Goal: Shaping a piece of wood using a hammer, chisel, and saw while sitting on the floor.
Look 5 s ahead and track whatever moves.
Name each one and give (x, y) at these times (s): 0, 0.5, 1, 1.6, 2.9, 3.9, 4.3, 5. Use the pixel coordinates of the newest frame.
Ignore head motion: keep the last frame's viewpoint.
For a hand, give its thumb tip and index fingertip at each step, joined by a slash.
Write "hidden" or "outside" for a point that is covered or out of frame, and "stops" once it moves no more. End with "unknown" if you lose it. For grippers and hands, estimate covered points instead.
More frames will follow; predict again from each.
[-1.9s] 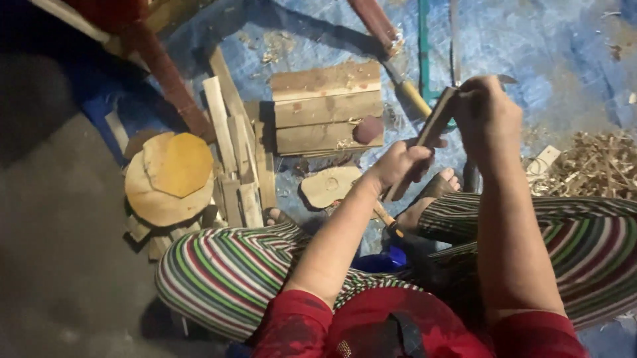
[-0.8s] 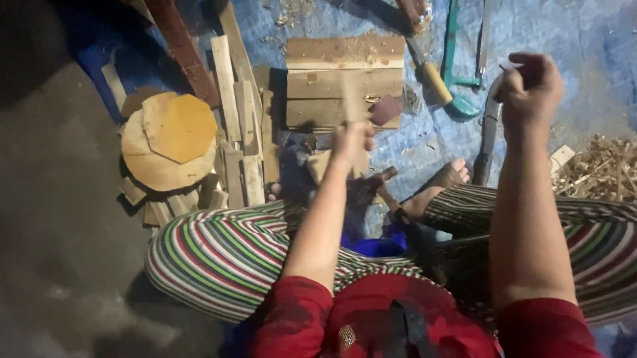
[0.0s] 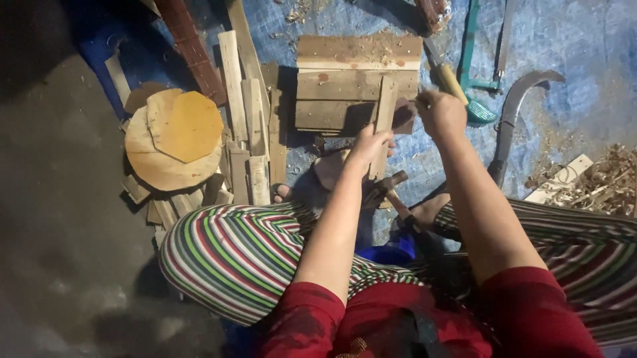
short flat wooden slat: (383, 127) (391, 125) (388, 128) (412, 97) (392, 110) (383, 109) stops
claw hammer with black grip: (408, 219) (408, 219) (408, 219) (400, 204) (407, 201) stops
left hand: (390, 134)/(388, 129) (391, 137)/(390, 124) (387, 127)/(379, 123) (386, 95)/(416, 87) (393, 94)/(393, 104) (387, 90)/(388, 97) (384, 93)/(385, 100) (381, 92)/(384, 100)
right hand: (422, 104)/(421, 99) (446, 95)/(447, 92) (409, 184)/(415, 167) (398, 206)/(403, 193) (394, 211)/(410, 196) (402, 213)/(411, 195) (399, 214)/(410, 194) (406, 215)/(414, 195)

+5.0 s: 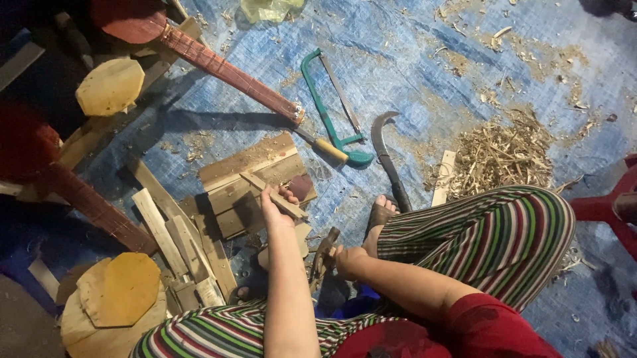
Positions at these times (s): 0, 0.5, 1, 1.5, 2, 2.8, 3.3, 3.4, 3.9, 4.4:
short flat wooden slat: (274, 195) (274, 196) (268, 194) (267, 195) (267, 184) (254, 171) (256, 169) (257, 169) (267, 176) (261, 177)
claw hammer with black grip: (340, 255) (338, 254) (353, 270) (353, 270) (353, 270) (321, 214) (277, 159) (274, 157) (282, 156) (296, 165)
left hand: (267, 183)/(275, 187) (266, 183)/(274, 186) (260, 185)/(268, 188) (260, 183)/(267, 187) (281, 190)/(270, 191) (264, 174)/(244, 169) (265, 177)/(246, 175) (265, 180)/(248, 182) (272, 183)/(247, 182) (268, 185)/(248, 176)
right hand: (345, 266)/(343, 245) (339, 265)/(341, 245) (337, 297)/(334, 297) outside (332, 267)/(326, 251) (328, 229)/(314, 214) (278, 164)/(286, 160) (280, 164)/(287, 160) (286, 161)/(293, 157) (292, 169)/(293, 162)

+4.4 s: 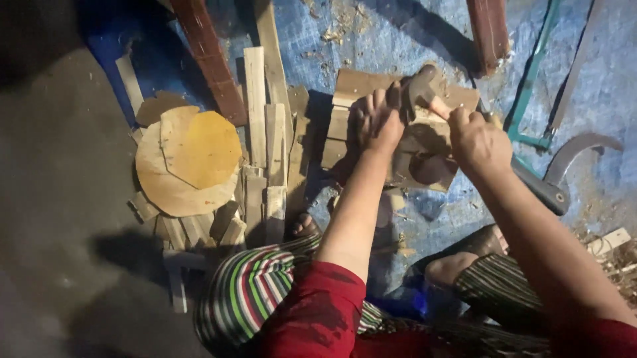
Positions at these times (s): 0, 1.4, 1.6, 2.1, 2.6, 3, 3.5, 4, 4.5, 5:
short flat wooden slat: (403, 101) (414, 94) (413, 98) (411, 89) (416, 97) (413, 92) (408, 91) (403, 90) stops
claw hammer with black grip: (473, 134) (481, 112) (466, 122) (469, 107) (469, 112) (472, 104) (473, 139) (462, 114) (465, 104) (445, 102)
left hand: (403, 116)/(390, 89) (414, 116)/(400, 88) (416, 114)/(402, 82) (411, 112)/(397, 91) (417, 102)/(401, 79) (417, 111)/(401, 85) (412, 111)/(394, 85) (408, 110)/(386, 86) (408, 108)/(380, 87) (409, 107)/(379, 86)
right hand: (454, 125)/(462, 119) (466, 122)/(480, 115) (459, 132)/(474, 126) (460, 116)/(472, 102) (463, 118)/(478, 117) (457, 112)/(471, 103) (466, 119)/(468, 126) (445, 107)/(463, 99) (447, 114)/(458, 85) (427, 109)/(440, 85)

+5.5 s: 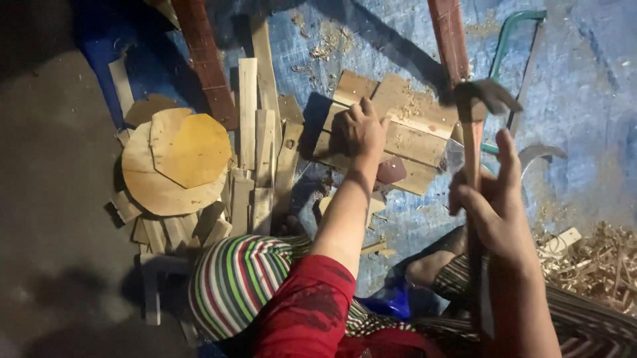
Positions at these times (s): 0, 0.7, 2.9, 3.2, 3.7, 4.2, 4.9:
short flat wooden slat: (383, 101) (456, 142) (523, 221) (530, 239) (520, 249) (467, 213) (419, 192)
claw hammer with black grip: (474, 184) (606, 316) outside outside outside (597, 273) (527, 242)
left hand: (389, 117)/(364, 100) (450, 155)/(464, 147) (493, 243)/(507, 243) (496, 252)/(488, 274) (489, 259)/(473, 284) (455, 226)/(437, 212) (412, 199)/(391, 188)
right hand: (462, 190)/(484, 142) (541, 280)/(562, 254) outside outside outside outside outside/(621, 232)

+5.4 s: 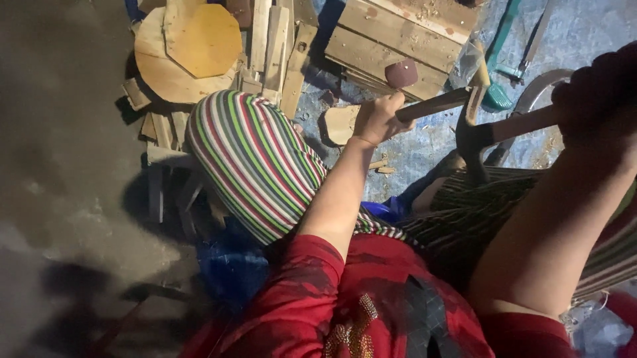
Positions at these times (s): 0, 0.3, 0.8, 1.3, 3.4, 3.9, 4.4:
short flat wooden slat: (428, 106) (423, 109) (438, 103) (477, 137) (292, 73) stops
claw hammer with black grip: (532, 121) (523, 120) (554, 106) (624, 101) hidden outside outside
left hand: (413, 118)/(397, 108) (413, 126)/(394, 112) (418, 131)/(416, 120) (468, 127)/(488, 162) (415, 120)/(417, 112) (432, 139)/(444, 130) (424, 105)/(423, 97)
right hand: outside/(623, 93) (625, 45)/(617, 82) (623, 57)/(620, 66) outside unknown

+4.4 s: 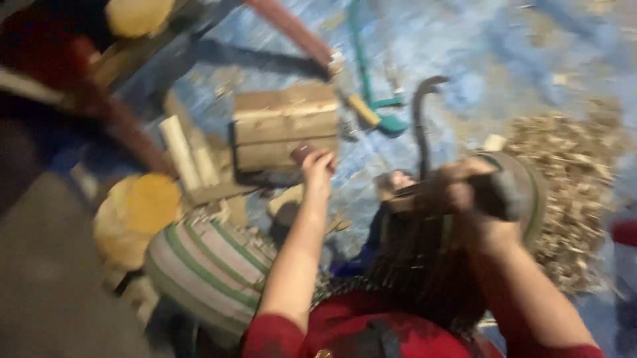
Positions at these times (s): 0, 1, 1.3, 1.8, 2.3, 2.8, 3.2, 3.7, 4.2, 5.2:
claw hammer with black grip: (443, 197) (447, 194) (401, 190) (331, 217) (352, 244) (342, 249) stops
stack of wooden panels: (286, 129) (286, 129) (286, 129) (286, 129) (286, 129) (286, 129) (281, 128) (242, 128) stops
guitar-shaped wood cutout: (286, 201) (286, 201) (286, 201) (286, 201) (286, 201) (286, 201) (286, 201) (286, 201) (286, 201) (303, 182)
small clear plastic bag of nails: (336, 126) (336, 126) (336, 126) (336, 126) (336, 126) (336, 126) (336, 126) (336, 126) (336, 126) (302, 92)
left hand: (328, 156)/(324, 151) (260, 166)/(258, 168) (211, 171)/(209, 167) (182, 231)/(181, 230) (225, 211)/(222, 201) (198, 111)/(186, 112) (240, 142)/(246, 154) (210, 139)/(225, 142) (235, 157)/(241, 163) (321, 208)/(301, 188)
right hand: (447, 196)/(452, 195) (506, 155)/(515, 158) (423, 177)/(424, 175) (359, 234)/(345, 210) (399, 279)/(394, 278) (325, 143)/(339, 148) (328, 135)/(346, 136) (302, 104)/(307, 100) (300, 199)/(291, 181) (311, 123)/(311, 102)

